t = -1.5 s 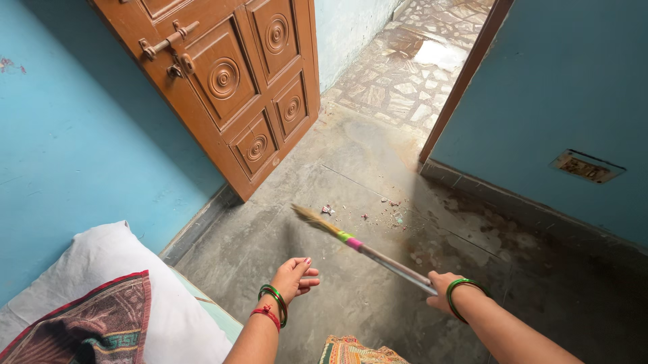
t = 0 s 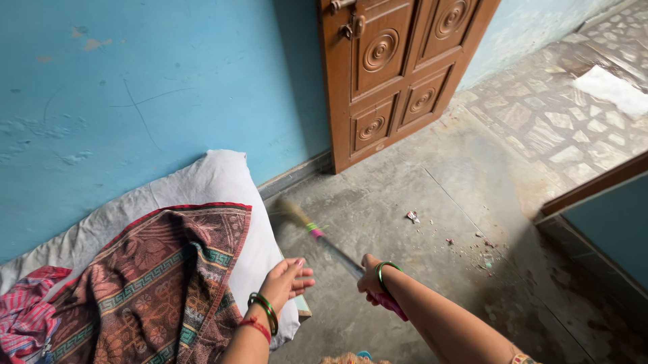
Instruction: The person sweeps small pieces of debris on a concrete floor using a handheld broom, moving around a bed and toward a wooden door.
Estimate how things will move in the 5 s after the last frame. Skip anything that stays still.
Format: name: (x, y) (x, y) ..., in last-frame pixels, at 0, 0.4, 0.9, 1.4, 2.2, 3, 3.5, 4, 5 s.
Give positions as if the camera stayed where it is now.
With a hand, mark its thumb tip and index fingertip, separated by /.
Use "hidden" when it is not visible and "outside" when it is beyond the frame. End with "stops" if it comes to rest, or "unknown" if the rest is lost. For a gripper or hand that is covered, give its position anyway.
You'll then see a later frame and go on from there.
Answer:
grass broom with pink and metal handle: (336, 252) (378, 242) (401, 263) (415, 266) (444, 321) outside outside (506, 359) (512, 318)
left hand: (300, 261)/(305, 264) (306, 270)/(311, 274) (334, 257)/(337, 261) (359, 255)/(362, 259) (395, 290)/(395, 292) (447, 362)/(443, 357) outside/(443, 360) (438, 351)/(434, 349) (405, 300)/(403, 302)
right hand: (360, 287)/(363, 266) (371, 270)/(377, 270) (407, 299)/(409, 301) (425, 305)/(427, 304) outside outside outside outside (506, 342)/(506, 346)

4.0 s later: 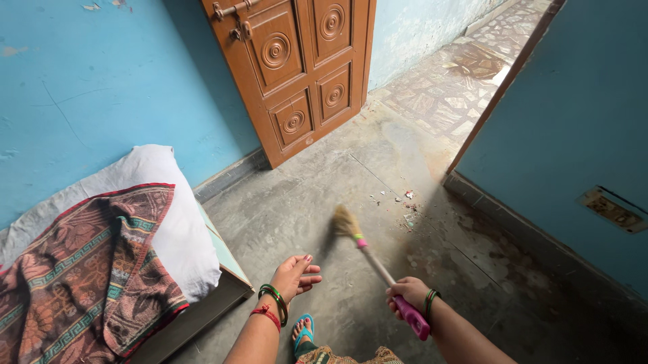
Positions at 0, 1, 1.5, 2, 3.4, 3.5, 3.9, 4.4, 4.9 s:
grass broom with pink and metal handle: (375, 263) (379, 233) (341, 226) (330, 205) (304, 185) (309, 176) (297, 174) (298, 160) (303, 165)
left hand: (308, 256)/(311, 261) (284, 227)/(288, 232) (279, 209)/(284, 215) (261, 206)/(267, 211) (244, 182)/(250, 189) (246, 179)/(251, 186) (256, 170)/(262, 176) (251, 166)/(257, 173) (230, 154)/(235, 162)
right hand: (388, 290)/(393, 286) (376, 252)/(378, 256) (357, 242)/(358, 247) (328, 228)/(333, 226) (314, 200)/(319, 199) (315, 194)/(322, 190) (315, 187)/(317, 182) (299, 180)/(308, 177) (306, 185)/(310, 187)

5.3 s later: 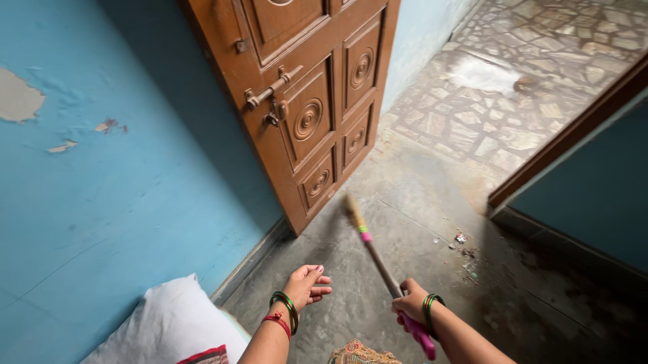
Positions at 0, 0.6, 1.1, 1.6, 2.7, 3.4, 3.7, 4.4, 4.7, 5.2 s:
grass broom with pink and metal handle: (381, 267) (423, 272) (371, 266) (395, 256) (472, 309) (487, 318) (499, 317) (493, 335) outside outside
left hand: (320, 267)/(324, 271) (325, 264)/(329, 268) (310, 268)/(315, 273) (313, 264)/(317, 269) (421, 260)/(418, 264) (468, 222)/(464, 228) (482, 232)/(478, 239) (478, 249)/(475, 255) (478, 269)/(474, 274) (460, 264)/(456, 269)
right hand: (395, 308)/(400, 291) (422, 303)/(428, 303) (389, 297)/(392, 291) (395, 287)/(402, 285) outside outside outside outside outside outside

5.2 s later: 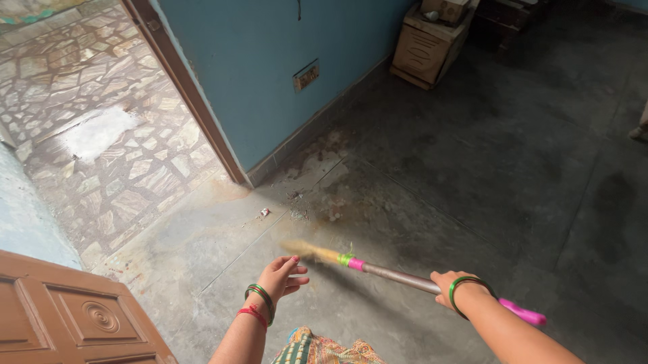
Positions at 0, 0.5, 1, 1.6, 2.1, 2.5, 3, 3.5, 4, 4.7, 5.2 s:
grass broom with pink and metal handle: (395, 276) (367, 269) (348, 297) (368, 296) (339, 299) (346, 285) (350, 273) (323, 285) (374, 265) (347, 243) (344, 236)
left hand: (296, 257)/(299, 259) (265, 254)/(269, 256) (246, 241)/(254, 243) (239, 245)/(247, 248) (242, 245)/(250, 248) (233, 243)/(241, 247) (235, 240)/(244, 244) (231, 238)/(239, 241) (232, 237)/(240, 241) (244, 222)/(251, 227) (257, 209)/(263, 214)
right hand: (440, 300)/(441, 285) (402, 303)/(406, 287) (381, 325)/(387, 306) (387, 348)/(401, 344) (366, 342)/(379, 334) (367, 334)/(381, 325) (376, 327)/(391, 316) (351, 326)/(358, 315) (390, 319)/(402, 312) (379, 295)/(388, 282) (376, 261)/(381, 256)

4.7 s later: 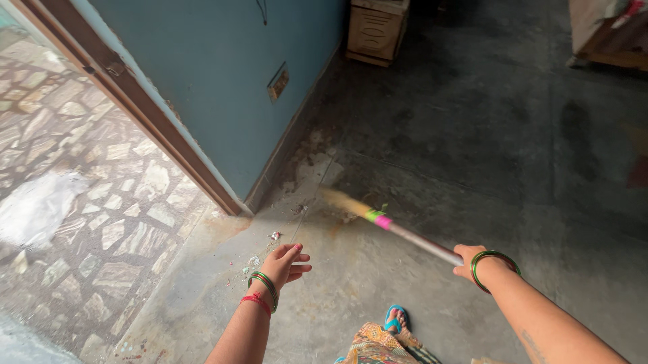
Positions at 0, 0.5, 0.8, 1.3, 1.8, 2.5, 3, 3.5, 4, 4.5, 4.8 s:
grass broom with pink and metal handle: (401, 232) (396, 226) (405, 191) (400, 197) (424, 163) (413, 130) (400, 140) (407, 108) (391, 134) (362, 148) (367, 171)
left hand: (298, 245)/(301, 247) (306, 226)/(307, 229) (318, 218)/(318, 222) (324, 213)/(323, 218) (329, 194)/(328, 199) (322, 149)/(323, 155) (310, 130)/(312, 138) (312, 116)/(315, 124) (315, 120)/(317, 127) (292, 136)/(294, 142) (290, 139)/(291, 147)
right hand: (455, 270)/(456, 255) (439, 239)/(439, 233) (460, 211)/(457, 202) (454, 207)/(453, 203) (464, 185)/(465, 175) (448, 154)/(451, 148) (439, 140)/(429, 137) (428, 136)/(432, 138) (426, 152)/(425, 150) (411, 161)/(402, 157) (407, 171)/(398, 171)

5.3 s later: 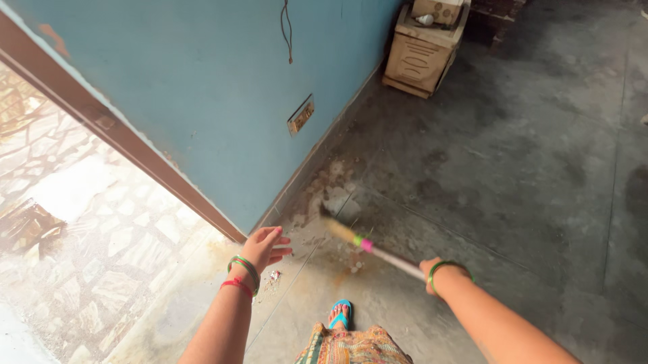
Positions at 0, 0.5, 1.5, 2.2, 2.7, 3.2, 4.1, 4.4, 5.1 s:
grass broom with pink and metal handle: (381, 254) (370, 275) (334, 279) (279, 299) (265, 297) (247, 307) (276, 290) (273, 287) (315, 312)
left hand: (278, 228)/(281, 230) (269, 263)/(273, 262) (211, 278)/(221, 275) (189, 279)/(199, 276) (168, 289)/(179, 286) (164, 291)/(177, 288) (151, 293)/(163, 289) (160, 292)/(172, 287) (168, 302)/(179, 297)
right hand: (439, 290)/(430, 277) (436, 318)/(434, 304) (382, 331)/(384, 314) (335, 346)/(333, 327) (312, 344)/(315, 327) (298, 353)/(303, 335) (310, 315)/(312, 298) (305, 317)/(312, 302) (354, 359)/(364, 341)

